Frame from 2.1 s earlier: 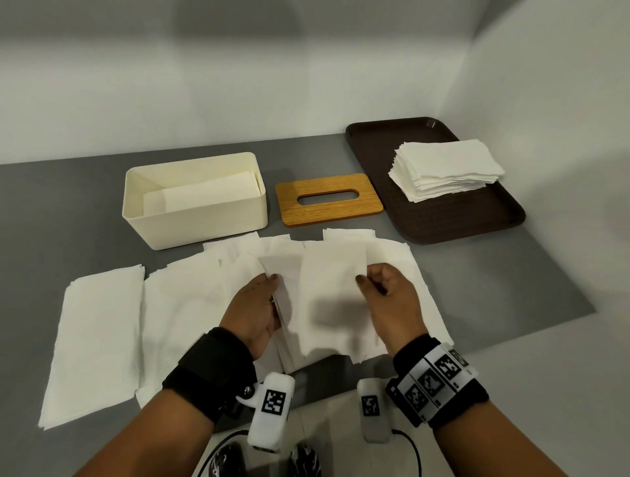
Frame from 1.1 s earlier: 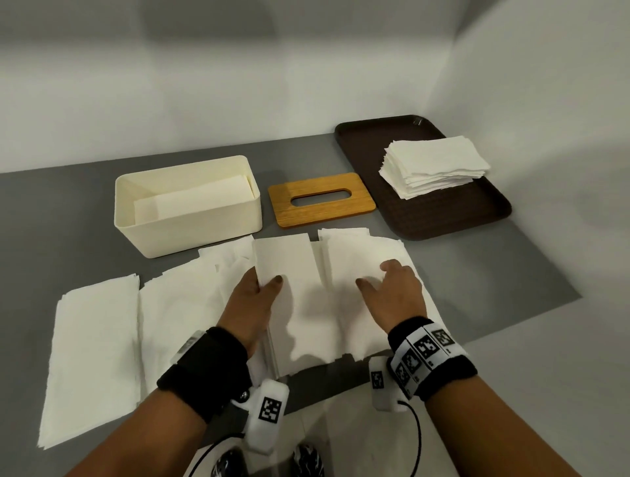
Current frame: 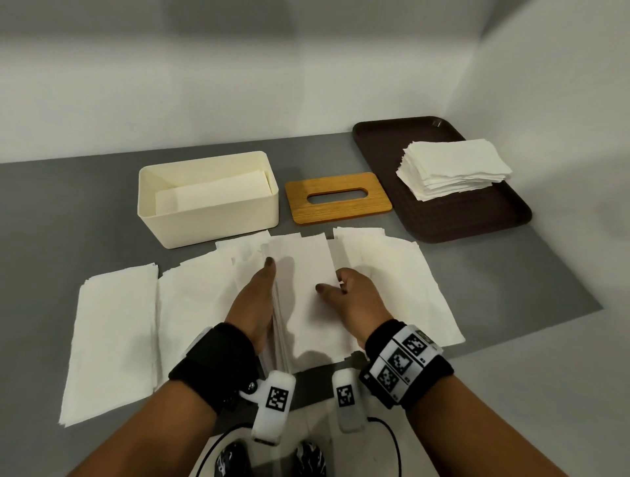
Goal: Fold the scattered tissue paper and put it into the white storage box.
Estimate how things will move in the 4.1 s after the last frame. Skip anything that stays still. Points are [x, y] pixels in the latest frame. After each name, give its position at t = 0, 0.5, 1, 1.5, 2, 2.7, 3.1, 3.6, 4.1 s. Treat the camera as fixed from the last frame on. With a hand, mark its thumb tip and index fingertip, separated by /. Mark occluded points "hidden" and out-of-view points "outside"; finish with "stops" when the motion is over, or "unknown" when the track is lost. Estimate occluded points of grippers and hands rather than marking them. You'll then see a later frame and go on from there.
bunch of white tissues: [308, 300] [298, 271] [261, 253] [215, 202] [218, 180] [216, 191] stops
bunch of white tissues: hidden hidden hidden hidden hidden hidden [390, 288] [398, 290] [422, 282]
left hand: [274, 256]/[285, 265] [272, 251]/[285, 243] [246, 273]/[248, 248] [137, 204]/[127, 201] [144, 209]/[145, 210] [231, 205]/[227, 202] [342, 265]/[336, 262] [372, 287]/[365, 281] [390, 257]/[389, 280]
right hand: [315, 284]/[334, 294] [322, 228]/[317, 243] [265, 210]/[264, 201] [262, 192]/[259, 186] [245, 178]/[245, 172] [354, 188]/[361, 191] [417, 277]/[432, 281] [419, 282]/[436, 285] [456, 273]/[455, 269]

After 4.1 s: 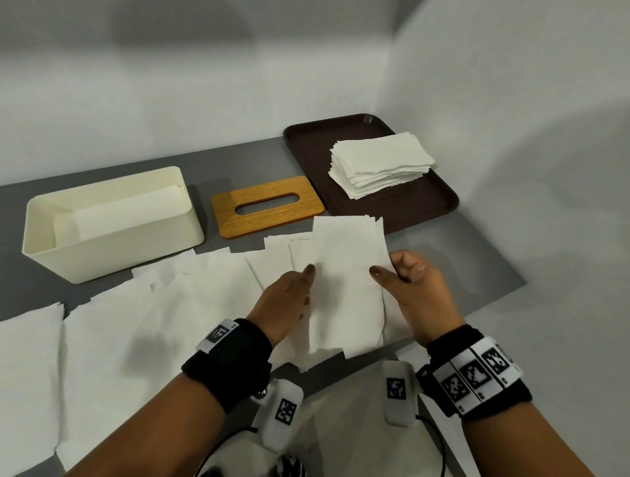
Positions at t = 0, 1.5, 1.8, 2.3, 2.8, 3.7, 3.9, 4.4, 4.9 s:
bunch of white tissues: [346, 283] [254, 313] [224, 301] [137, 294] [149, 343] [131, 343] [122, 345] [124, 347] [118, 339]
white tissue sheet: hidden hidden hidden [227, 288] [245, 281] hidden hidden hidden hidden
white tissue sheet: hidden hidden hidden hidden hidden [204, 322] [204, 322] [193, 313] [124, 332]
left hand: [310, 262]/[315, 286] [220, 278]/[238, 296] [197, 265]/[204, 289] [98, 269]/[105, 273] [114, 320]/[128, 322] [99, 320]/[113, 323] [88, 326]/[100, 328] [85, 329]/[104, 334] [55, 309]/[103, 301]
right hand: [374, 271]/[374, 267] [264, 289]/[270, 297] [269, 274]/[273, 280] [230, 307]/[259, 297] [253, 264]/[260, 266] [193, 305]/[216, 296] [203, 324]/[232, 303] [210, 291]/[217, 297] [140, 308]/[145, 319]

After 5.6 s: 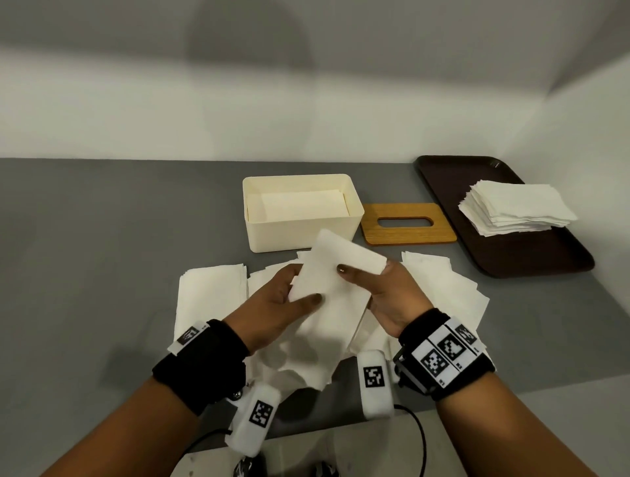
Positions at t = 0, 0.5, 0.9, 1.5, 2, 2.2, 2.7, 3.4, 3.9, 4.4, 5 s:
bunch of white tissues: [328, 303] [315, 250] [319, 184] [303, 203] stops
bunch of white tissues: hidden hidden hidden hidden hidden [334, 307] [331, 305] [233, 287] [226, 298] [286, 298] [338, 307]
white tissue sheet: hidden hidden hidden hidden hidden hidden hidden [296, 311] [301, 289] [289, 298] hidden
left hand: [323, 294]/[319, 269] [264, 241]/[254, 227] [246, 215]/[247, 220] [249, 217]/[247, 221] [301, 287]/[292, 290] [317, 309]/[298, 294] [336, 303]/[304, 269] [226, 273]/[231, 260] [205, 276]/[221, 277] [251, 253]/[272, 256] [331, 284]/[337, 276]
right hand: [341, 270]/[338, 253] [366, 250]/[363, 240] [357, 185]/[361, 182] [335, 190]/[343, 194] [361, 247]/[369, 249] [354, 295]/[372, 280] [351, 281]/[358, 274] [292, 306]/[319, 302] [312, 271]/[316, 275] [302, 273]/[321, 289] [405, 304]/[423, 301]

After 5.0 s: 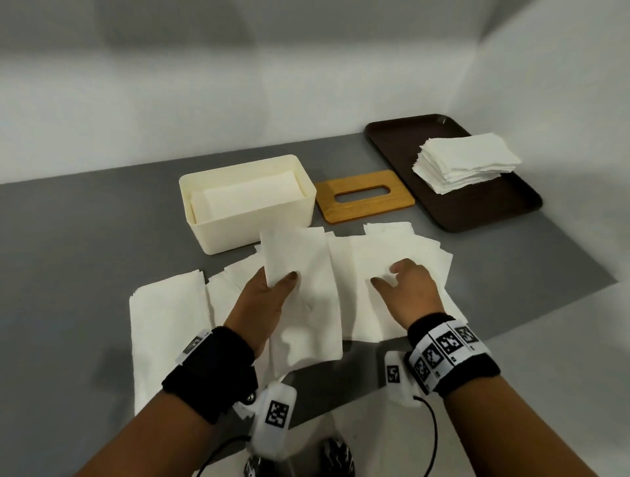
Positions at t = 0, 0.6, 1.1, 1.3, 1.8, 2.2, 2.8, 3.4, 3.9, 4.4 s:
bunch of white tissues: [303, 295] [332, 292] [359, 292] [361, 291] [352, 291] [350, 291] [380, 285] [357, 286] [313, 258] [264, 171]
white tissue sheet: [379, 285] [392, 276] [368, 284] hidden hidden hidden hidden hidden hidden hidden
white tissue sheet: hidden hidden hidden hidden [414, 287] [433, 278] [386, 284] hidden hidden hidden
left hand: [292, 273]/[298, 263] [317, 260]/[324, 255] [322, 243]/[341, 248] [326, 244]/[339, 247] [347, 269]/[349, 260] [344, 265]/[346, 259] [339, 237]/[354, 242] [356, 258]/[355, 243] [296, 296]/[288, 270] [168, 199]/[165, 197]
right hand: [373, 277]/[390, 270] [402, 265]/[412, 270] [386, 277]/[385, 279] [379, 283]/[375, 286] [436, 269]/[450, 286] [444, 260]/[453, 264] [403, 247]/[409, 256] [367, 240]/[357, 256] [332, 211]/[339, 201] [311, 165]/[315, 157]

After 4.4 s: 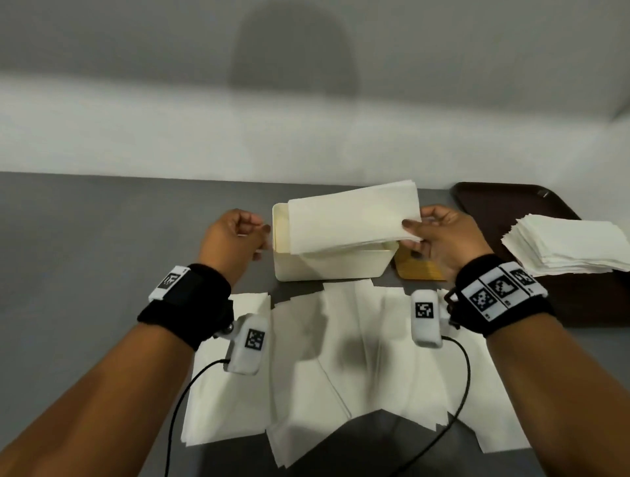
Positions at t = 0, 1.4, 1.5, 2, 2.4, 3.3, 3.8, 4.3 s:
bunch of white tissues: [354, 218] [330, 233] stops
bunch of white tissues: hidden [464, 364] [464, 364] [498, 359] [515, 352] [401, 326] [383, 329] [385, 326]
white tissue sheet: hidden hidden hidden hidden hidden [470, 361] [462, 353] [497, 348]
left hand: [264, 226]/[262, 224] [438, 322]/[433, 313] [442, 326]/[437, 319] [488, 343]/[455, 310] [501, 333]/[507, 325] [398, 316]/[402, 299] [386, 318]/[385, 299] [371, 298]/[383, 292]
right hand: [403, 223]/[409, 216] [489, 336]/[513, 340] [489, 338]/[506, 338] [532, 341]/[549, 340] [547, 319]/[517, 314] [474, 347]/[504, 361] [480, 338]/[497, 350] [532, 327]/[527, 338]

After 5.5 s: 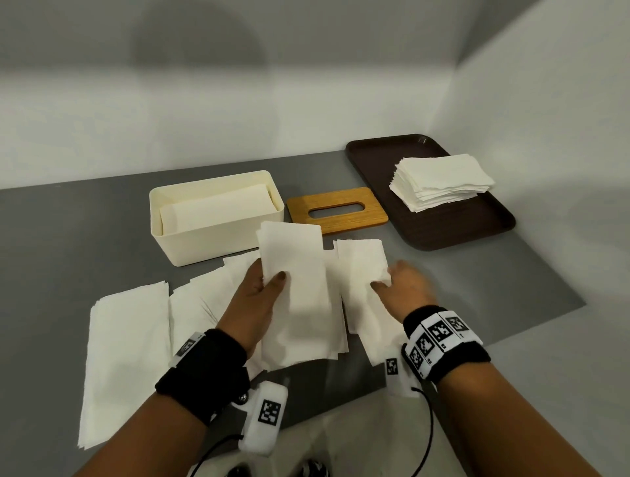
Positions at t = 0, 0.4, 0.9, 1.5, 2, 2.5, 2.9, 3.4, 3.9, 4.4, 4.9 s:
bunch of white tissues: [294, 293] [288, 292] [290, 290] [292, 295] [308, 312] [308, 295] [304, 294] [300, 295] [291, 294] [289, 285] [264, 282]
white tissue sheet: [372, 303] [372, 303] [374, 296] [381, 304] [341, 257] hidden hidden hidden hidden hidden hidden
white tissue sheet: hidden hidden hidden hidden hidden [370, 281] [370, 281] [369, 282] [375, 261] hidden hidden
left hand: [284, 269]/[284, 254] [272, 272]/[275, 257] [277, 270]/[279, 255] [278, 273]/[280, 259] [289, 267]/[299, 259] [290, 262]/[292, 258] [292, 273]/[288, 259] [288, 274]/[285, 258] [274, 271]/[277, 260] [240, 251]/[269, 252] [265, 260]/[271, 249]
right hand: [372, 283]/[386, 278] [366, 304]/[391, 298] [382, 300]/[398, 293] [400, 310]/[407, 314] [372, 282]/[366, 279] [338, 308]/[332, 308] [358, 287]/[369, 296] [366, 289]/[386, 288] [382, 252]/[377, 248] [301, 273]/[299, 272] [274, 246]/[271, 250]

